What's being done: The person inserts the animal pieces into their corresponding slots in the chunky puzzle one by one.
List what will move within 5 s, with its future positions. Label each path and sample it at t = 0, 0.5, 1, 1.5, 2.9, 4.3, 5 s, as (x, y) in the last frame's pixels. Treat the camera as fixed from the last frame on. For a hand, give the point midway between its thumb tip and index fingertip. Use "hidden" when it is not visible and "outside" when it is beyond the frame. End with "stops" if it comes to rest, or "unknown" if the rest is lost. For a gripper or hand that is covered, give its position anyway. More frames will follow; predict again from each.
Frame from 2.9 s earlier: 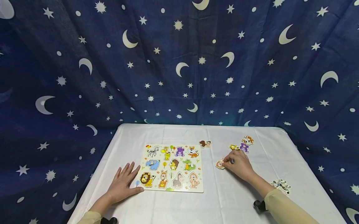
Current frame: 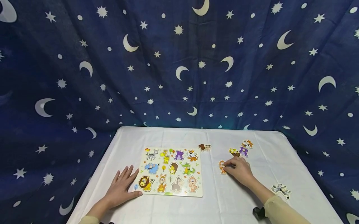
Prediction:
orange monkey puzzle piece: (223, 167) (223, 166) (218, 162) (211, 166) (194, 183) stops
right hand: (225, 168) (225, 167) (220, 164) (212, 167) (197, 184) (194, 186) (197, 182)

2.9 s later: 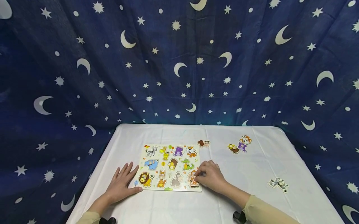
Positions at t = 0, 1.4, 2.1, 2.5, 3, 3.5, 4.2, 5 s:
right hand: (196, 180) (193, 182) (196, 178) (212, 161) (215, 151) (209, 144) stops

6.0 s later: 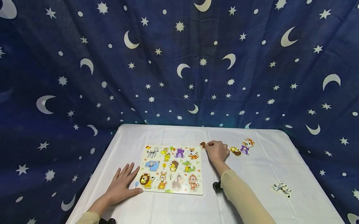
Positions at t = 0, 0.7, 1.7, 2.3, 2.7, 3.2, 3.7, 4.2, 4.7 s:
dark brown gorilla puzzle piece: (204, 145) (206, 144) (186, 167) (179, 181) (177, 183) stops
right hand: (209, 145) (209, 143) (187, 166) (180, 179) (179, 181) stops

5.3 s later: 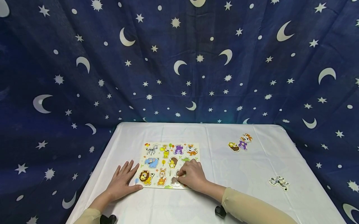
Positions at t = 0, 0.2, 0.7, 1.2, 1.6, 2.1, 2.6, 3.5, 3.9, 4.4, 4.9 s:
yellow and brown hedgehog puzzle piece: (234, 147) (234, 147) (234, 147) (234, 147) (234, 147) (234, 146) (234, 146) (230, 148) (224, 150) stops
right hand: (178, 179) (178, 180) (182, 172) (202, 155) (220, 147) (237, 147) (237, 148) (234, 148) (226, 150) (225, 152) (225, 152)

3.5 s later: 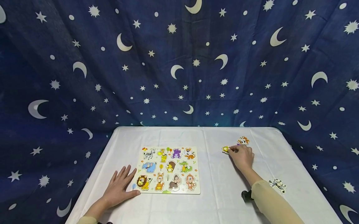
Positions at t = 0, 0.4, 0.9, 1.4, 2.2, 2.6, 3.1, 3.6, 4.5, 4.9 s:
yellow and brown hedgehog puzzle piece: (228, 151) (221, 153) (221, 154) (221, 154) (220, 154) (215, 153) (197, 154) (183, 160) (172, 166) (171, 166)
right hand: (231, 150) (224, 153) (222, 155) (222, 155) (223, 155) (218, 153) (199, 155) (184, 159) (173, 165) (171, 166)

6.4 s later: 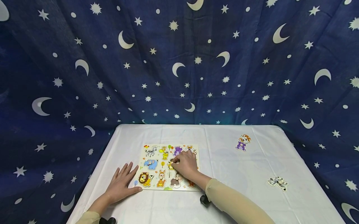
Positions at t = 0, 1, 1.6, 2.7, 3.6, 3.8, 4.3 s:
right hand: (173, 165) (204, 148) (228, 143) (244, 144) stops

